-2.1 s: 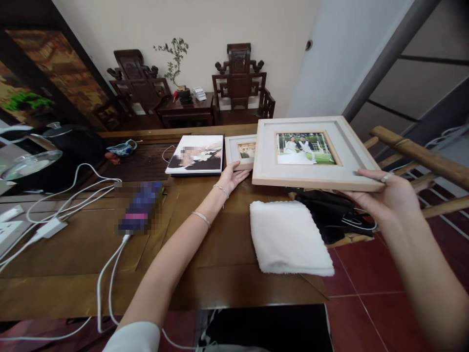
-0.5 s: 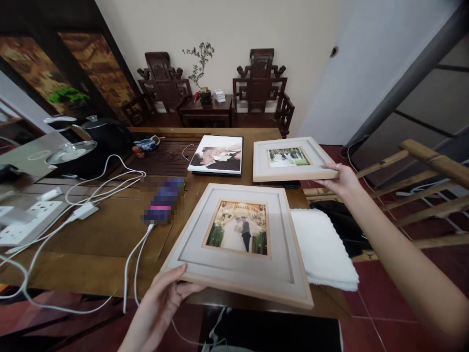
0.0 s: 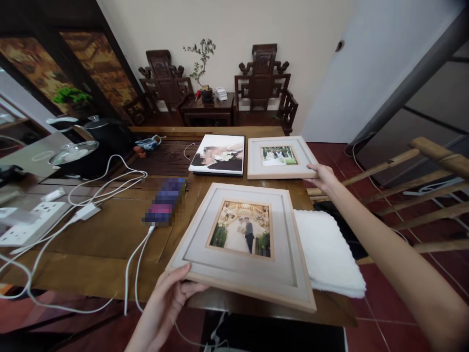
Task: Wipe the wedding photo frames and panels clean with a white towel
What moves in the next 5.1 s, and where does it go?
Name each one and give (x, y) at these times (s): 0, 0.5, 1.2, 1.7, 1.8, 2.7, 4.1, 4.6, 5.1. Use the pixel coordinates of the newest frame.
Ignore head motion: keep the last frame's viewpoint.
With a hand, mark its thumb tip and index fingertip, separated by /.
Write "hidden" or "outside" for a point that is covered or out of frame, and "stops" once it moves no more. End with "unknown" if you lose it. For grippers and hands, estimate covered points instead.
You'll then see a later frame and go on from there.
wooden frame with golden arch wedding photo: (241, 230) (242, 230) (236, 226) (234, 222) (237, 223) (250, 221) (254, 214) stops
white towel: (328, 251) (328, 251) (332, 252) (353, 246) (383, 257) (305, 231) (284, 190) (255, 182) (307, 199)
left hand: (195, 268)/(194, 265) (196, 269)/(193, 268) (184, 269)/(184, 261) (187, 265)/(187, 254) (192, 263)/(191, 255) (215, 260)/(207, 264) (222, 213)/(229, 199) (220, 210)/(230, 200) (219, 211)/(230, 199)
right hand: (305, 166)/(310, 163) (300, 169)/(302, 165) (322, 307)/(308, 296) (349, 240)/(346, 249) (389, 233)/(384, 245) (299, 250)/(280, 241) (284, 207)/(267, 198) (248, 195)/(238, 193) (301, 209)/(284, 208)

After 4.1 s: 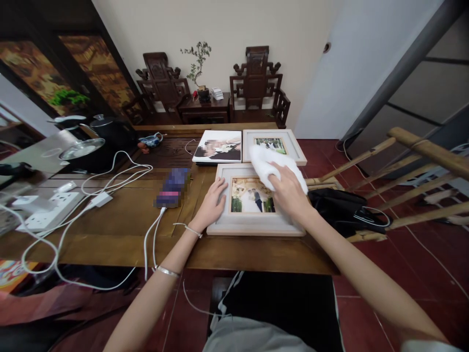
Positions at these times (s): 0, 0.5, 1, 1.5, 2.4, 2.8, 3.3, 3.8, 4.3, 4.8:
white towel: (277, 168) (253, 166) (296, 177) (301, 213) (290, 211) (283, 195) (278, 178) (283, 211) (275, 170) (284, 224)
right hand: (278, 186)/(263, 180) (247, 180)/(238, 179) (293, 188)/(279, 189) (304, 236)/(276, 228) (288, 232)/(267, 227) (289, 215)/(264, 205) (270, 192)/(259, 187) (284, 231)/(261, 222) (275, 185)/(256, 177) (292, 253)/(257, 242)

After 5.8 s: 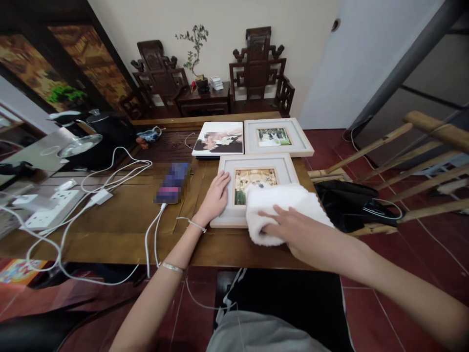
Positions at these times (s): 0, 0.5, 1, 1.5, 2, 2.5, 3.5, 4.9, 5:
white towel: (286, 212) (270, 175) (269, 189) (253, 188) (252, 181) (313, 201) (323, 195) (304, 171) (308, 183)
left hand: (226, 188)/(234, 177) (226, 188)/(234, 177) (226, 188)/(234, 177) (225, 179)/(228, 167) (223, 178)/(226, 167) (227, 187)/(234, 178) stops
right hand: (295, 236)/(260, 234) (273, 189)/(248, 184) (275, 207)/(249, 207) (244, 203)/(233, 204) (242, 199)/(232, 197) (294, 219)/(281, 220) (312, 213)/(298, 216) (301, 184)/(287, 187) (305, 200)/(290, 203)

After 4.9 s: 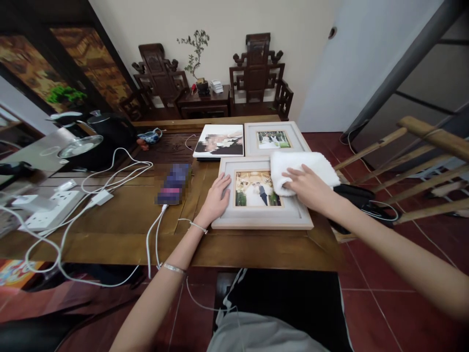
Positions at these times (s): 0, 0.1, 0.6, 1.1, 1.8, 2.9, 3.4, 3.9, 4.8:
white towel: (303, 173) (307, 185) (286, 186) (278, 169) (280, 181) (279, 192) (277, 174) (281, 211) (279, 208)
right hand: (300, 185)/(287, 188) (304, 202)/(289, 204) (297, 208)/(270, 204) (277, 184)/(261, 182) (296, 200)/(265, 197) (287, 214)/(259, 205) (276, 192)/(258, 187) (293, 237)/(261, 233) (284, 231)/(255, 226)

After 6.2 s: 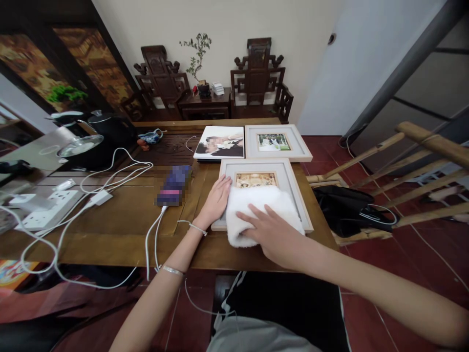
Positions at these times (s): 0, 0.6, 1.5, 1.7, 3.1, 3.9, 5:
white towel: (262, 214) (251, 169) (268, 203) (259, 202) (292, 199) (280, 163) (279, 162)
left hand: (229, 185)/(235, 181) (224, 182)/(226, 169) (228, 191)/(234, 181) stops
right hand: (266, 238)/(241, 234) (240, 185)/(232, 183) (259, 224)/(247, 223) (249, 222)/(241, 224) (286, 218)/(269, 215) (276, 179)/(262, 173) (278, 180)/(260, 169)

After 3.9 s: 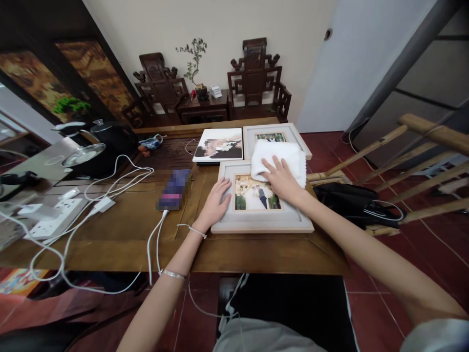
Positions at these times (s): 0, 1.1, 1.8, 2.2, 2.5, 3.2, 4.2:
white towel: (278, 162) (277, 162) (271, 215) (250, 172) (248, 167) (254, 201) (304, 209)
left hand: (230, 194)/(234, 183) (231, 194)/(234, 184) (231, 189)/(234, 182) (230, 188)/(230, 174) (228, 188)/(225, 169) (228, 186)/(229, 176) (234, 192)/(235, 183)
right hand: (275, 178)/(261, 173) (278, 179)/(259, 169) (272, 243)/(248, 236) (241, 189)/(231, 184) (235, 185)/(225, 180) (241, 221)/(233, 220) (282, 232)/(272, 232)

